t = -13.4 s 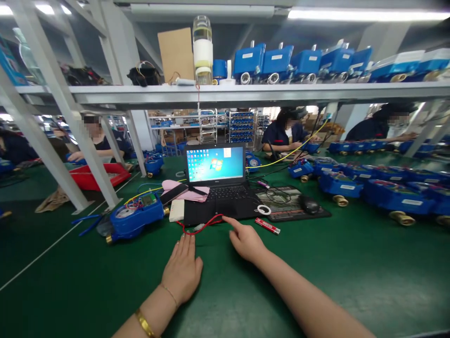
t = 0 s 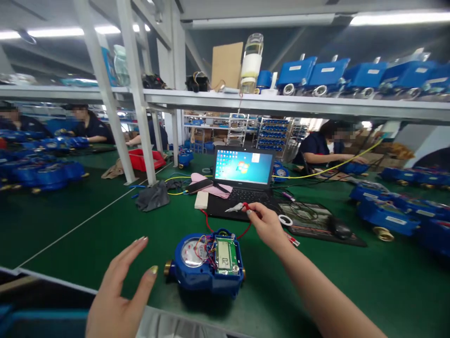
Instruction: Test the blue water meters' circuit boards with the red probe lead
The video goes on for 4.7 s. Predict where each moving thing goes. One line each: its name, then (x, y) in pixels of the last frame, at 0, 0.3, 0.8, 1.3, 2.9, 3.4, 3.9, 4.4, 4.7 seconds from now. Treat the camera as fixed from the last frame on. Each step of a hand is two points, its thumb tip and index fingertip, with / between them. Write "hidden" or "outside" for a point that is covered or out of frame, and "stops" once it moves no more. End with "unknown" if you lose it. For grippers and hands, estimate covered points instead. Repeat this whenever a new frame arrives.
blue water meter with exposed circuit board: (207, 264) (207, 264) (207, 264) (207, 264) (207, 264) (216, 261) (213, 256) (221, 259) (218, 255)
red probe lead: (239, 223) (219, 215) (221, 209) (229, 209) (245, 195) (242, 193) (238, 192) (232, 227) (234, 233)
left hand: (151, 268)/(144, 242) (195, 241)/(190, 226) (211, 219)/(213, 244) (231, 222)/(235, 244) unknown
right hand: (248, 211)/(241, 211) (230, 210)/(221, 209) (228, 210)/(227, 233) (231, 210)/(237, 224) (258, 193)/(250, 197) (248, 202)/(242, 200) (241, 211)/(239, 202) (232, 260)/(225, 255) (232, 265)/(227, 264)

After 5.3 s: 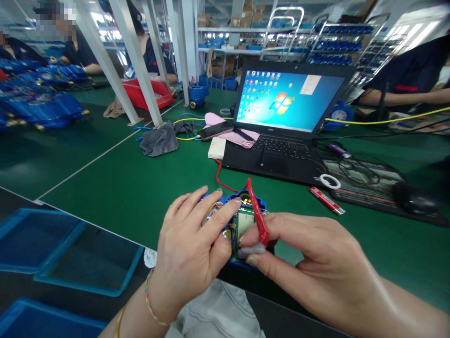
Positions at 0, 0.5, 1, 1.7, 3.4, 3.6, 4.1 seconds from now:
blue water meter with exposed circuit board: (236, 229) (236, 227) (235, 226) (233, 223) (237, 220) (234, 221) (233, 224)
red probe lead: (253, 197) (251, 198) (248, 196) (237, 195) (235, 192) (236, 194) (237, 196)
left hand: (222, 232)/(239, 204) (221, 232)/(237, 205) (222, 228)/(238, 203) (214, 226)/(233, 198) (216, 225)/(226, 201) (217, 225)/(233, 200) (218, 227)/(233, 197)
right hand: (252, 247)/(244, 251) (254, 246)/(246, 254) (252, 243)/(248, 253) (257, 239)/(245, 253) (250, 245)/(267, 261) (251, 245)/(253, 261) (250, 240)/(254, 257)

